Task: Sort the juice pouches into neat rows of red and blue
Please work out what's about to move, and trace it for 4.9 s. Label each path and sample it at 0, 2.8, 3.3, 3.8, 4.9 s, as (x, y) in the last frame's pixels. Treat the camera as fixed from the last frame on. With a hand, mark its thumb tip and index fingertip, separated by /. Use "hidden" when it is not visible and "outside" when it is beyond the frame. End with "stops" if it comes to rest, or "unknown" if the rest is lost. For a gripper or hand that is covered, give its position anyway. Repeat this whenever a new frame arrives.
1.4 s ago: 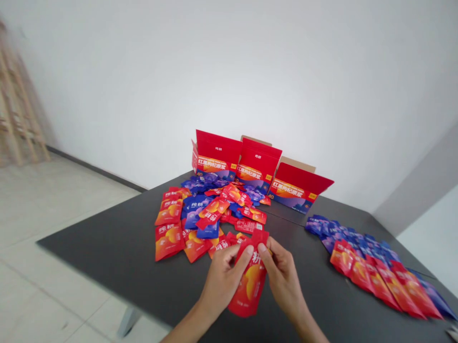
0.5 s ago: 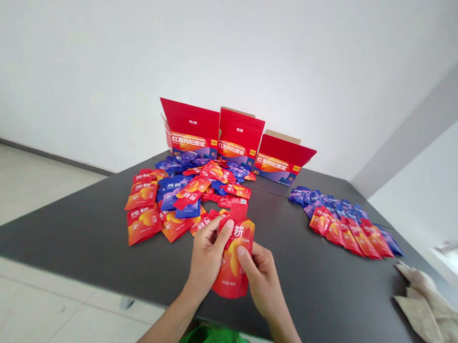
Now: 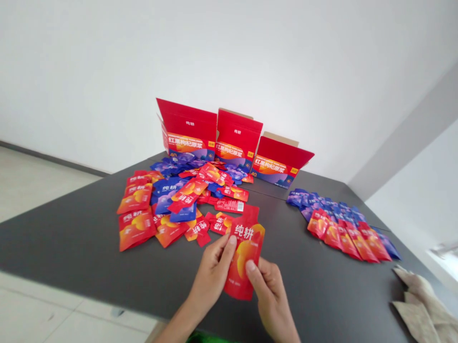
red juice pouch: (244, 255) (397, 255) stops
beige cloth: (425, 309) hidden hidden hidden (457, 291)
red juice pouch: (223, 224) (223, 224) (223, 224) (223, 224) (236, 249)
left hand: (238, 235)/(236, 253) (255, 250)/(256, 244) (254, 250)/(254, 243) (255, 245)/(255, 239) (242, 233)/(244, 248)

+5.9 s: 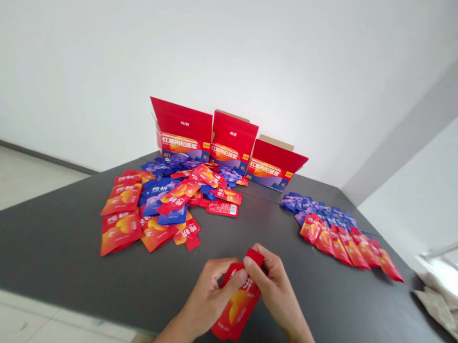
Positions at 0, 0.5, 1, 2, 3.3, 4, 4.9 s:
red juice pouch: (238, 298) (240, 296) (243, 287) (299, 230) (292, 230) stops
red juice pouch: (222, 209) (222, 209) (222, 209) (222, 209) (222, 209) (232, 250) (234, 294)
left hand: (251, 270)/(244, 292) (245, 266)/(230, 292) (248, 263)/(240, 285) (251, 266)/(253, 255) (239, 259)/(242, 244) (230, 241)/(237, 243) (244, 262)/(233, 289)
right hand: (248, 257)/(253, 275) (250, 271)/(254, 288) (255, 278)/(253, 280) (300, 218)/(301, 226) (231, 222)/(232, 208) (244, 246)/(243, 268) (245, 255)/(238, 263)

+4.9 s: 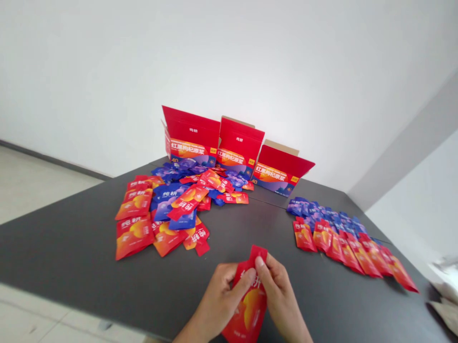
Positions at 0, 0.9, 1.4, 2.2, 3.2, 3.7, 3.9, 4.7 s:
red juice pouch: (248, 300) (307, 233) (296, 232) stops
red juice pouch: (197, 237) (197, 237) (197, 237) (197, 237) (228, 251) (223, 284) (227, 289) (244, 297)
left hand: (257, 268)/(247, 295) (255, 263)/(259, 266) (257, 265)/(258, 257) (251, 261)/(252, 247) (228, 252)/(231, 230) (237, 257)/(236, 266) (239, 258)/(233, 272) (249, 265)/(241, 280)
right hand: (258, 261)/(250, 269) (305, 216)/(304, 225) (300, 220)/(303, 222) (266, 230)/(266, 228) (235, 247)/(237, 251) (238, 261)/(244, 276) (241, 265)/(240, 278) (253, 262)/(244, 267)

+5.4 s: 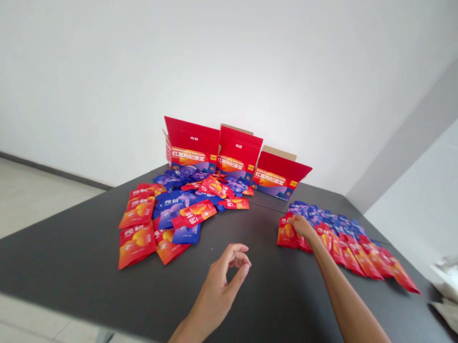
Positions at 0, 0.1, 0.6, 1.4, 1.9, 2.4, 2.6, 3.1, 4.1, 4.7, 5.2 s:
red juice pouch: (195, 213) (195, 213) (195, 213) (195, 213) (213, 219) (223, 276) (229, 285) (238, 308) (248, 292) (243, 292) (281, 226)
left hand: (248, 265)/(250, 254) (247, 265)/(249, 254) (248, 266)/(249, 254) (224, 258)/(221, 244) (216, 242)/(218, 233) (239, 255)/(238, 275) (245, 262)/(237, 281) (250, 274)/(245, 290) (254, 277)/(256, 280) (248, 267)/(252, 275) (246, 265)/(246, 255)
right hand: (290, 217)/(289, 223) (289, 218)/(289, 221) (268, 234)/(274, 222) (210, 226)/(209, 206) (232, 233)/(227, 231) (234, 278)/(237, 271) (246, 258)/(245, 264) (248, 259)/(246, 280) (257, 264)/(248, 280) (251, 265)/(247, 273) (280, 214)/(280, 219)

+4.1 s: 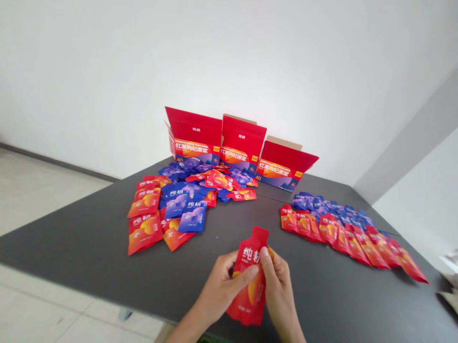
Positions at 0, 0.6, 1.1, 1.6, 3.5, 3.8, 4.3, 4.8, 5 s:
red juice pouch: (250, 279) (245, 279) (284, 216) (281, 214) stops
red juice pouch: (243, 194) (243, 194) (243, 194) (243, 194) (249, 279) (251, 277) (264, 282) (277, 273) (285, 283)
left hand: (257, 265)/(259, 268) (251, 255)/(254, 263) (249, 254)/(249, 244) (251, 254)/(250, 244) (252, 239)/(253, 245) (259, 242)/(254, 257) (269, 248)/(264, 261) (275, 250)/(271, 267) (278, 256)/(279, 272)
right hand: (260, 252)/(251, 267) (254, 253)/(250, 261) (284, 205)/(284, 210) (268, 217)/(275, 208) unknown

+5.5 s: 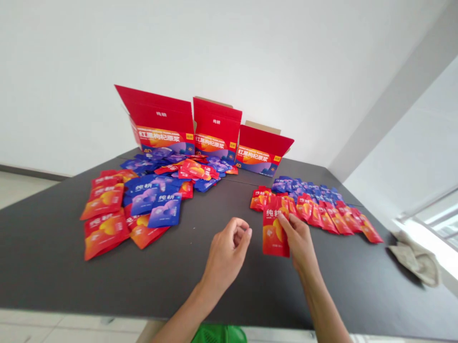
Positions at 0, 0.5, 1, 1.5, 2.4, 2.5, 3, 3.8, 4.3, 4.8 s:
red juice pouch: (276, 229) (264, 219) (263, 219) (262, 223) stops
blue juice pouch: (165, 210) (165, 210) (165, 210) (165, 210) (165, 236) (162, 247) (186, 280) (189, 309) (201, 302) (198, 302)
left hand: (253, 232)/(251, 235) (251, 234)/(250, 230) (247, 234)/(247, 229) (180, 226)/(179, 218) (157, 220)/(170, 226) (159, 222)/(171, 228) (182, 251)/(184, 278) (185, 278)/(173, 307) (201, 298)/(212, 297) (203, 284)/(206, 296)
right hand: (278, 217)/(278, 226) (269, 211)/(271, 216) (260, 230)/(264, 219) (200, 225)/(199, 210) (177, 264)/(153, 253) (172, 287)/(149, 278) (187, 252)/(190, 269) (201, 253)/(195, 273) (210, 265)/(208, 265) (204, 273)/(206, 270)

